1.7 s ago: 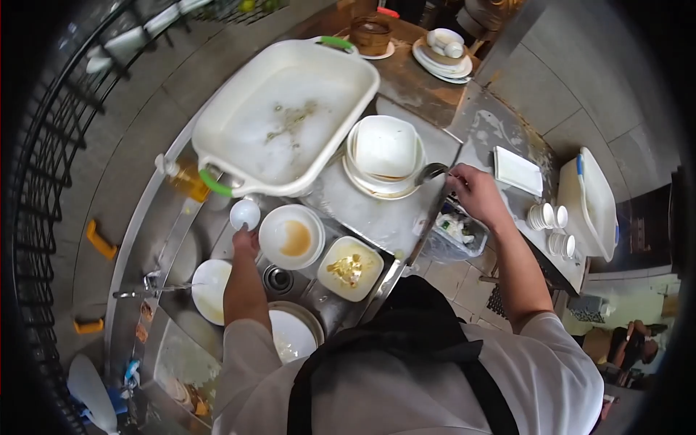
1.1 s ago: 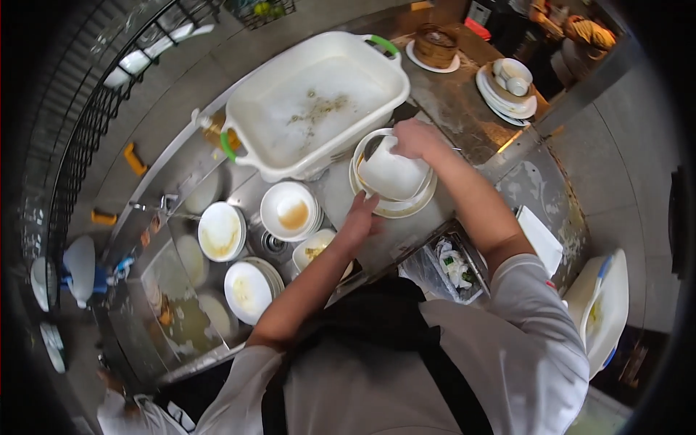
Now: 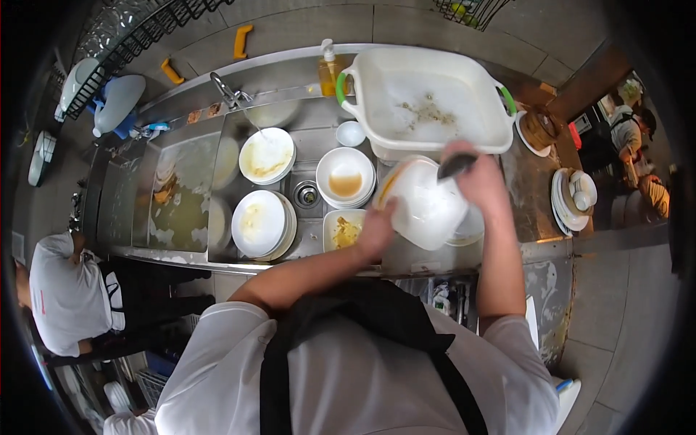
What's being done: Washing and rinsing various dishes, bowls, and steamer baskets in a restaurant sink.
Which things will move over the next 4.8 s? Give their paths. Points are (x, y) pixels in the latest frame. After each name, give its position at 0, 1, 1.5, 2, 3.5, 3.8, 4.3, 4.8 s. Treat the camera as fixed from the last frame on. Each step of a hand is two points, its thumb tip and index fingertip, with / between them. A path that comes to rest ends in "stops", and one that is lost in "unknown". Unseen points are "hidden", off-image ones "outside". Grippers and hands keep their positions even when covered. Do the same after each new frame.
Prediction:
white square dish: (427, 207) (275, 127) (279, 134) (281, 108) (353, 236) stops
square dish with orange sauce: (391, 185) (253, 111) (262, 115) (280, 128) (267, 116) (266, 116) (260, 131) (280, 135)
left hand: (395, 216)/(391, 197) (255, 122)/(265, 123) (262, 127)/(275, 130) (272, 141)/(275, 138) (256, 110)/(273, 109) (255, 107)/(262, 109) (249, 131)/(259, 129) (280, 142)/(285, 137)
right hand: (459, 165)/(452, 149) (379, 169)/(366, 145) (291, 132)/(303, 131) (300, 110)/(305, 94) (374, 269)/(381, 261) (372, 263)/(380, 253) (374, 270)/(382, 259) (397, 277)/(408, 267)

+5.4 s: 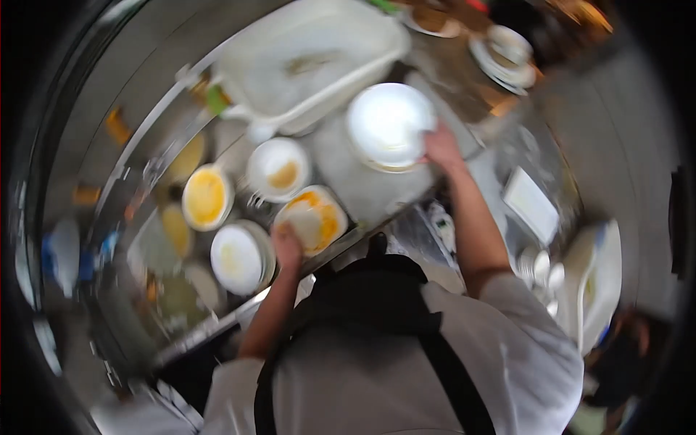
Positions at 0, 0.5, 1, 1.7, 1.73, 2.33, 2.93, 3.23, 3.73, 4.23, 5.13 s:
round white bowl: (390, 123) (283, 192) (197, 205) (242, 162) (247, 163) hidden hidden hidden hidden hidden hidden
white napkin: hidden (357, 150) (357, 150) (357, 150) (357, 150) (357, 150) (363, 165) (421, 235) hidden hidden hidden
shallow white plate: hidden (398, 132) (398, 132) (398, 132) (398, 132) (398, 132) (398, 132) (385, 131) (407, 135) (309, 125) (319, 165)
left hand: (287, 225)/(285, 225) (250, 209)/(272, 199) (200, 232)/(203, 222) (235, 184)/(230, 166) (239, 182)/(237, 166) (251, 166)/(267, 166) (343, 129)/(344, 117) (391, 130)/(387, 99) (411, 112)/(399, 100) (296, 125)/(292, 131) (291, 159)/(292, 166)
right hand: (428, 134)/(425, 120) (322, 197)/(324, 172) (286, 184)/(289, 190) (284, 189)/(290, 187) (281, 191)/(287, 188) (284, 193)/(296, 198) (359, 155)/(359, 146) (434, 234)/(433, 227) (445, 245)/(442, 240) (330, 235)/(319, 232) (366, 199)/(359, 198)

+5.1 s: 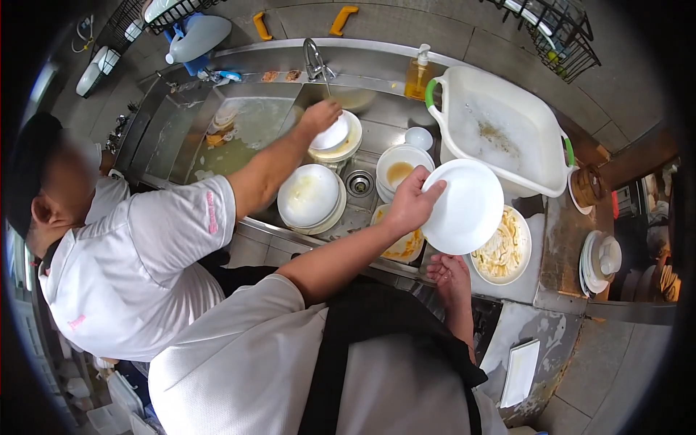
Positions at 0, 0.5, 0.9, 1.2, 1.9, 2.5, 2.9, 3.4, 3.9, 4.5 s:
stack of white bowls with brown sauce: (402, 172) (402, 172) (402, 172) (402, 172) (407, 170) (390, 173) (389, 170) (375, 160) (346, 125) (318, 126)
shallow white plate: (461, 207) (430, 184) (314, 111) (292, 120) (345, 112) (401, 135) (401, 138) (384, 148) (400, 170) (400, 170)
left hand: (444, 183)/(438, 187) (402, 163)/(396, 160) (294, 110)/(290, 108) (265, 119)/(263, 118) (332, 108)/(333, 104) (394, 128)/(398, 125) (396, 131)/(401, 131) (382, 155)/(387, 165) (329, 123)/(334, 113) (302, 131)/(313, 137)
right hand: (446, 258)/(442, 252) (438, 256)/(436, 248) (356, 182)/(353, 183) (340, 145)/(345, 149) (396, 190)/(398, 202) (387, 195)/(399, 205) (391, 192)/(403, 198) (387, 187)/(390, 186) (365, 143)/(371, 141) (333, 126)/(344, 120)

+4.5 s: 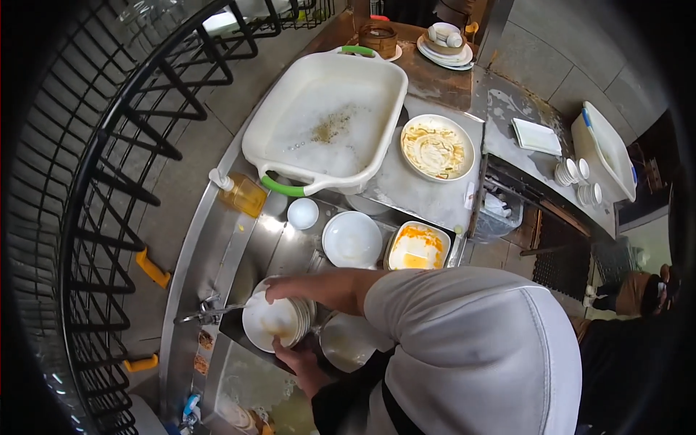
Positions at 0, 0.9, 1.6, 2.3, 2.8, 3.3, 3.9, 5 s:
stack of white bowls with brown sauce: (276, 319) (355, 228) stops
large sauce-smeared plate: (437, 148) (437, 148) (443, 190) (346, 343) (357, 341) stops
stack of white plates with bamboo steamer: (445, 50) (445, 50) (445, 50) (445, 50) (461, 50) (469, 84) (435, 149) (435, 149)
small white sauce cup: (454, 40) (454, 40) (454, 40) (454, 40) (458, 46) (462, 80) (470, 194) (470, 194)
white rice bowl: (443, 33) (443, 33) (443, 33) (443, 33) (449, 36) (459, 70) (421, 133) (409, 135)
left hand: (278, 338)/(283, 325) (346, 255)/(337, 245) (331, 300)/(320, 304) (307, 335)/(317, 334) (311, 340)/(303, 333) (434, 183)/(407, 162) (417, 161)/(394, 166) (402, 132)/(376, 145)
right hand: (275, 301)/(266, 286) (366, 227)/(361, 218) (477, 172)/(462, 165) (409, 257)/(399, 250) (463, 64)/(470, 71) (461, 105)/(473, 109) (462, 146)/(459, 144) (416, 117)/(404, 115)

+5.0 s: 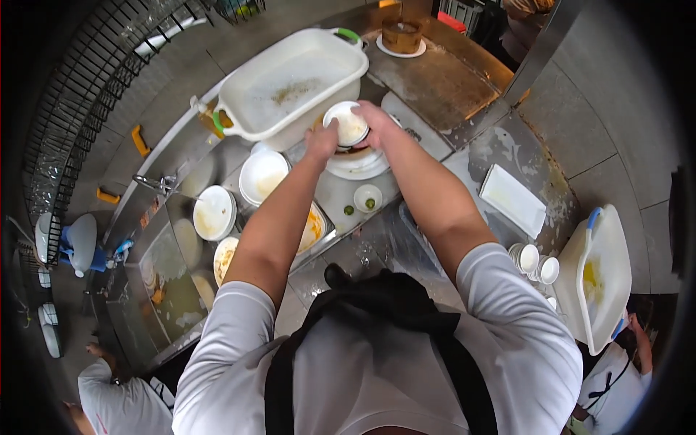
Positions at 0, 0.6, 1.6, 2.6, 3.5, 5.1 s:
white rice bowl: (346, 123) (308, 182) (259, 220) (205, 200) (195, 190) (179, 205)
left hand: (337, 118)/(323, 122) (284, 176)/(308, 164) (239, 225)/(257, 208) (199, 208)/(204, 200) (191, 195)/(202, 185) (174, 206)/(180, 202)
right hand: (354, 109)/(352, 105) (315, 175)/(318, 158) (263, 190)/(255, 182) (260, 243)/(255, 235) (192, 182)/(194, 175) (221, 174)/(226, 180)

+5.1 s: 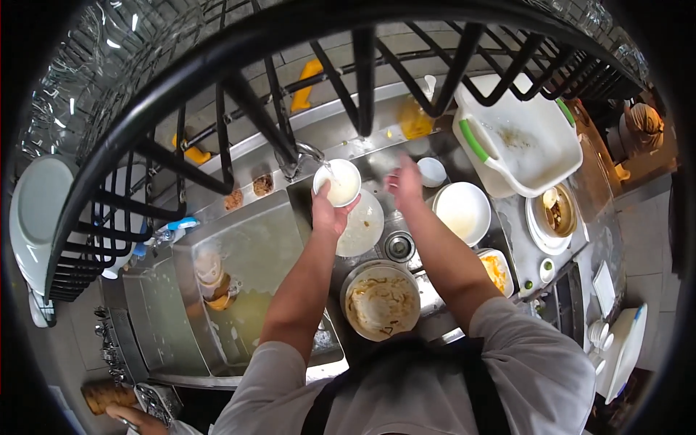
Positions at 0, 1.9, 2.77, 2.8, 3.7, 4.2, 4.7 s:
white rice bowl: (337, 182) (380, 160) (383, 180) (380, 180) (384, 179) (357, 188) (370, 199)
left hand: (331, 180)/(336, 174) (371, 159)/(380, 164) (358, 166)/(381, 155) (357, 166)/(381, 156) (375, 156)/(388, 163) (349, 170)/(362, 169) (362, 189)/(376, 188)
right hand: (400, 161)/(398, 169) (378, 176)/(386, 141) (379, 150)/(381, 144) (380, 151)/(380, 147) (383, 164)/(384, 151) (390, 171)/(392, 162) (408, 166)/(407, 141)

